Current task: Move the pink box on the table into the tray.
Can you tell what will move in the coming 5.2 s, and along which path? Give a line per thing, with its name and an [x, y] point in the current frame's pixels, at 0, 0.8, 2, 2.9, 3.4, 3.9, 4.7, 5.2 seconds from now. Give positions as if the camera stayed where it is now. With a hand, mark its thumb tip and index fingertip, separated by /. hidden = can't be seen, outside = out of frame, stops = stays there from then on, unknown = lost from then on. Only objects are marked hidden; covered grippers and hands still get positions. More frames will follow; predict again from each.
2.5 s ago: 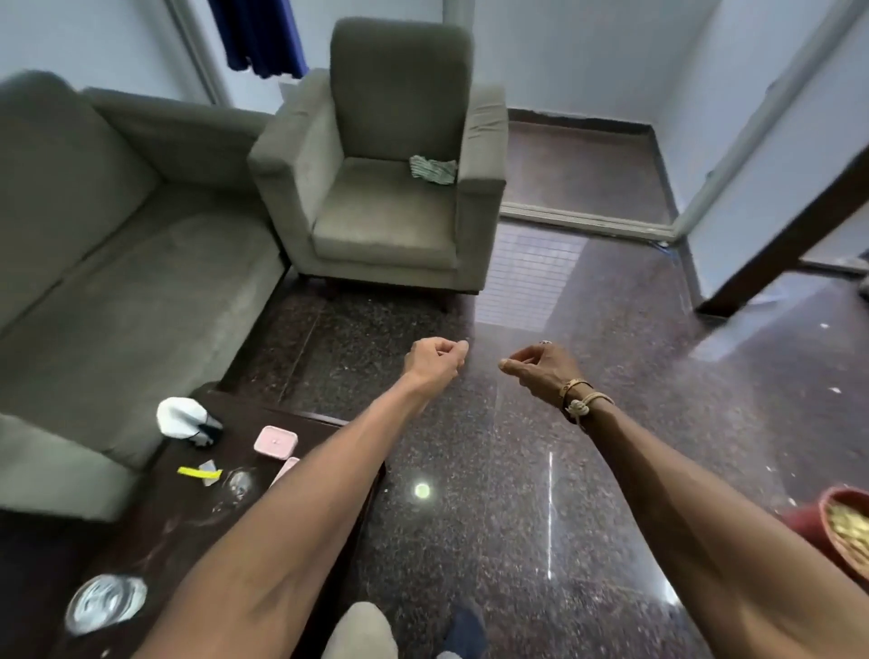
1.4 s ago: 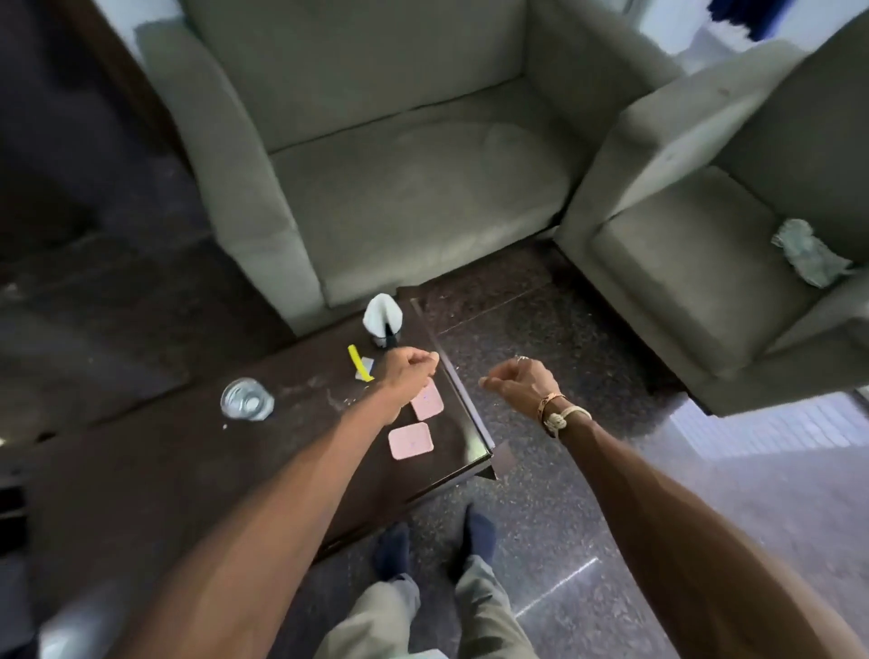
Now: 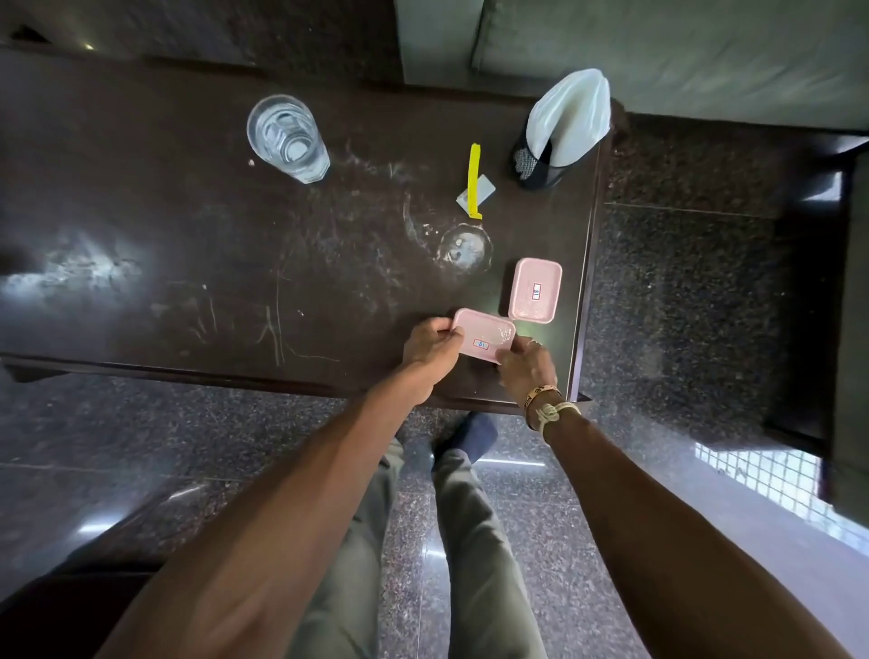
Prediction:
pink lidded box: [483, 336] [177, 240] outside outside outside outside outside outside
left hand: [461, 332]/[454, 327] [122, 269]/[145, 240] outside outside outside outside outside outside
right hand: [499, 356]/[492, 346] [257, 251]/[271, 273] outside outside outside outside outside outside

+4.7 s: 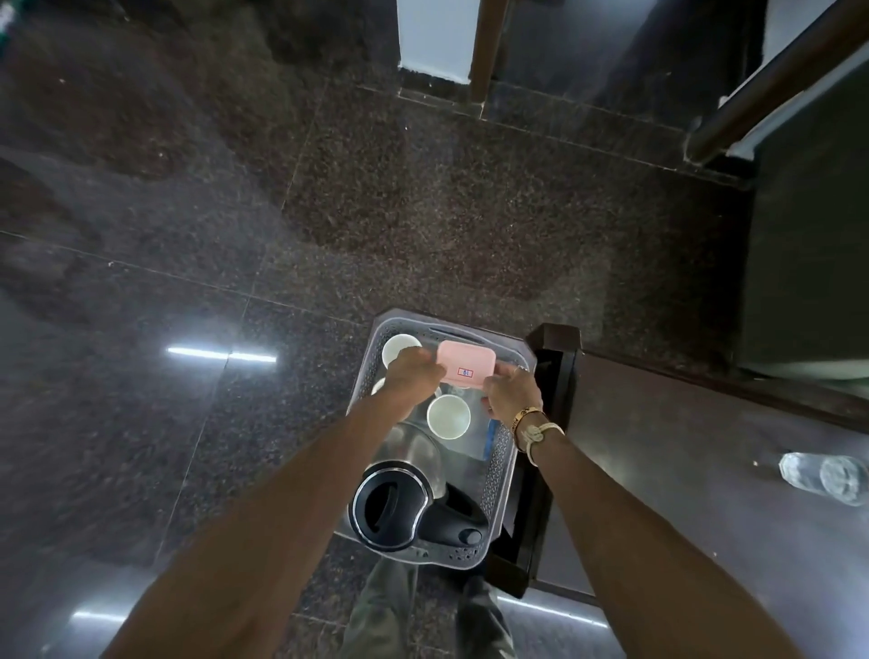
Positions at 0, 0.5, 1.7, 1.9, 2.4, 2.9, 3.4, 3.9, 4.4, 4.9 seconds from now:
left hand: [440, 367]/[437, 367] [478, 352]/[474, 350] outside outside outside outside outside outside outside outside
right hand: [485, 385]/[477, 374] [558, 401]/[565, 389] outside outside outside outside outside outside outside outside

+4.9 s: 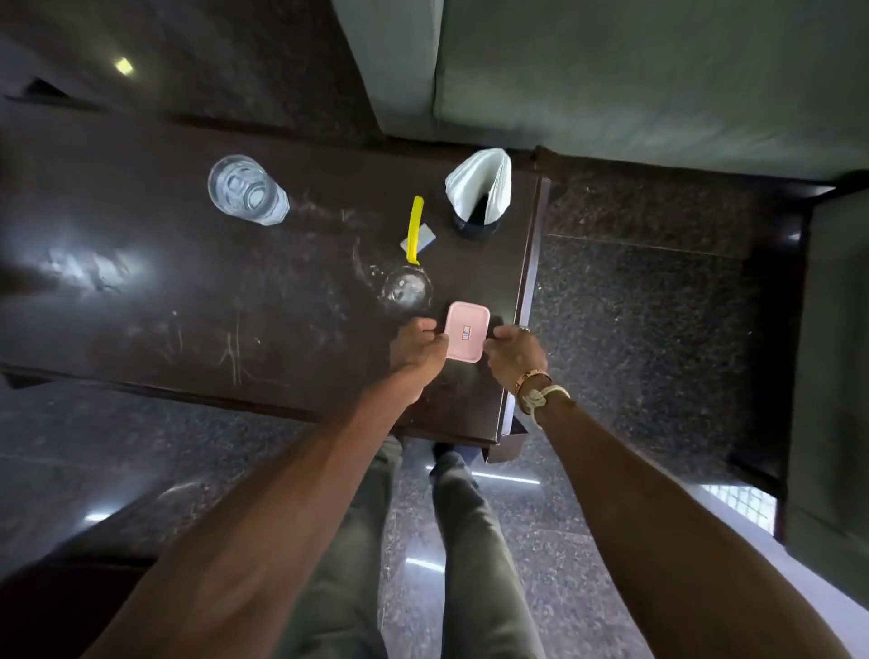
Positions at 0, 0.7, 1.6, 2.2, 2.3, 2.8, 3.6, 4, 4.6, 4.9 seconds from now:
pink lidded box: [466, 332] [448, 345] outside outside outside outside outside outside outside outside
left hand: [444, 337]/[437, 324] [425, 351]/[432, 334] outside outside outside outside outside outside outside outside
right hand: [487, 344]/[489, 336] [462, 353]/[461, 351] outside outside outside outside outside outside outside outside

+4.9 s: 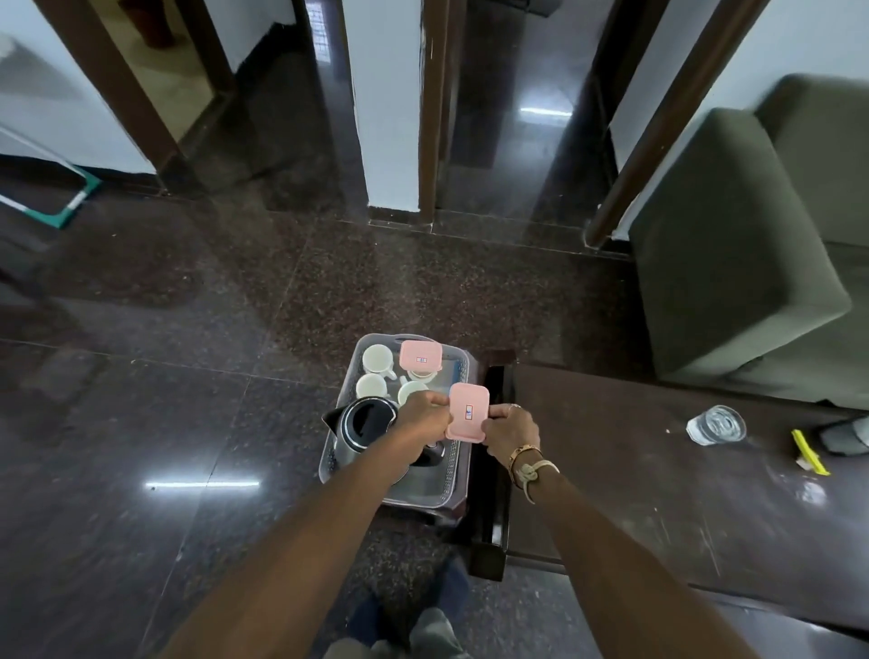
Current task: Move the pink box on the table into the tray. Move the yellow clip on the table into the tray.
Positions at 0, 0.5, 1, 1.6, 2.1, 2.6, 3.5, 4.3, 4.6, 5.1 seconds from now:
pink lidded box: [467, 412] [460, 391] [452, 389] [452, 390] [448, 391] stops
left hand: [448, 418]/[453, 404] [448, 394]/[448, 380] [440, 385]/[442, 376] [444, 388]/[444, 382] [442, 396]/[437, 389] [449, 377]/[446, 373] outside/[852, 630] outside outside outside
right hand: [485, 428]/[477, 418] [477, 400]/[470, 388] [461, 398]/[456, 390] [455, 401]/[453, 394] [461, 405]/[464, 399] [479, 400]/[482, 391] outside outside outside outside

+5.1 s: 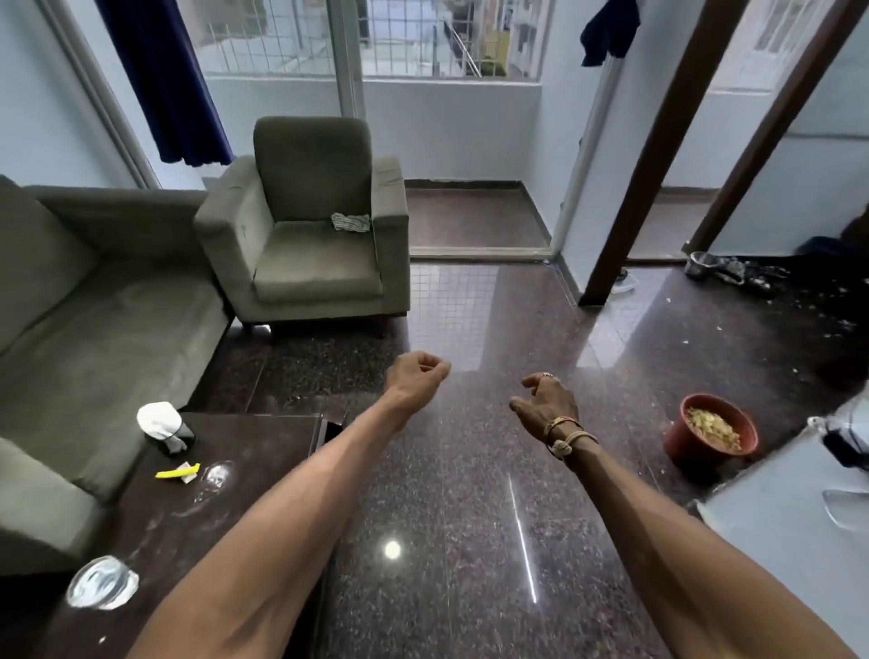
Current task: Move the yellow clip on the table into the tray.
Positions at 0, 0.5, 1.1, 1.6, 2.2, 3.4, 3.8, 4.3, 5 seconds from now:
left hand: [448, 363]/[447, 369] [411, 298]/[408, 304] [370, 195]/[367, 202] [267, 161]/[263, 168] [38, 269]/[34, 280] [26, 476]/[34, 483] [58, 483]/[66, 488] [154, 482]/[160, 488] [170, 477]/[170, 480]
right hand: [511, 401]/[523, 385] [471, 316]/[483, 303] [423, 225]/[434, 217] [324, 180]/[331, 171] [150, 250]/[142, 233] [67, 426]/[55, 422] [99, 441]/[97, 434] [174, 451]/[177, 450] [187, 458]/[187, 463]

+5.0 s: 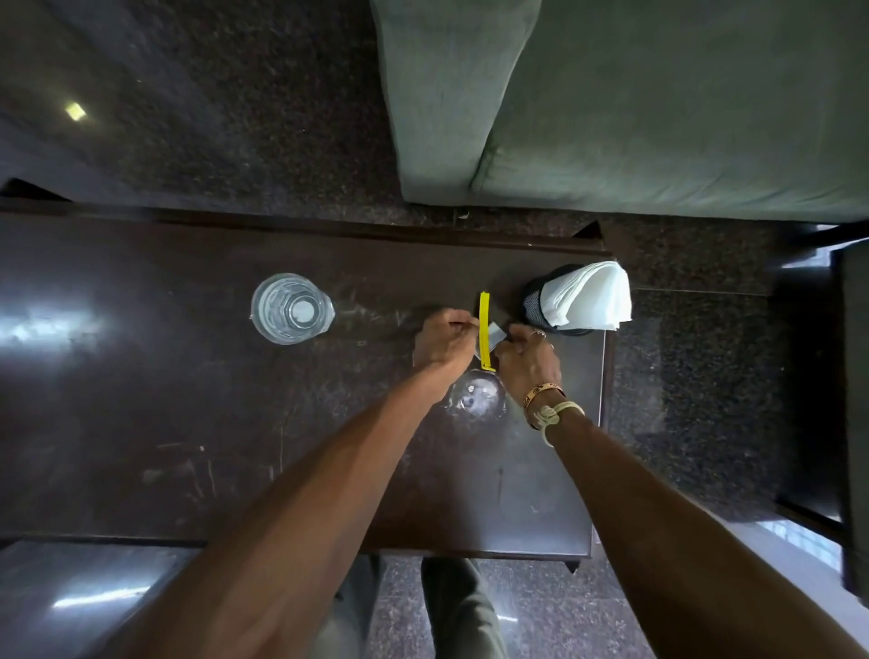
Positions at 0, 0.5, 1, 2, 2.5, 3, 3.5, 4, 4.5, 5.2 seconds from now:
yellow clip: [485, 330] [484, 344] [459, 339] hidden hidden hidden hidden hidden hidden hidden
left hand: [471, 324]/[471, 317] [475, 345]/[484, 334] [449, 344]/[466, 332] unknown
right hand: [503, 349]/[497, 344] [491, 352]/[476, 337] [462, 348]/[447, 329] unknown

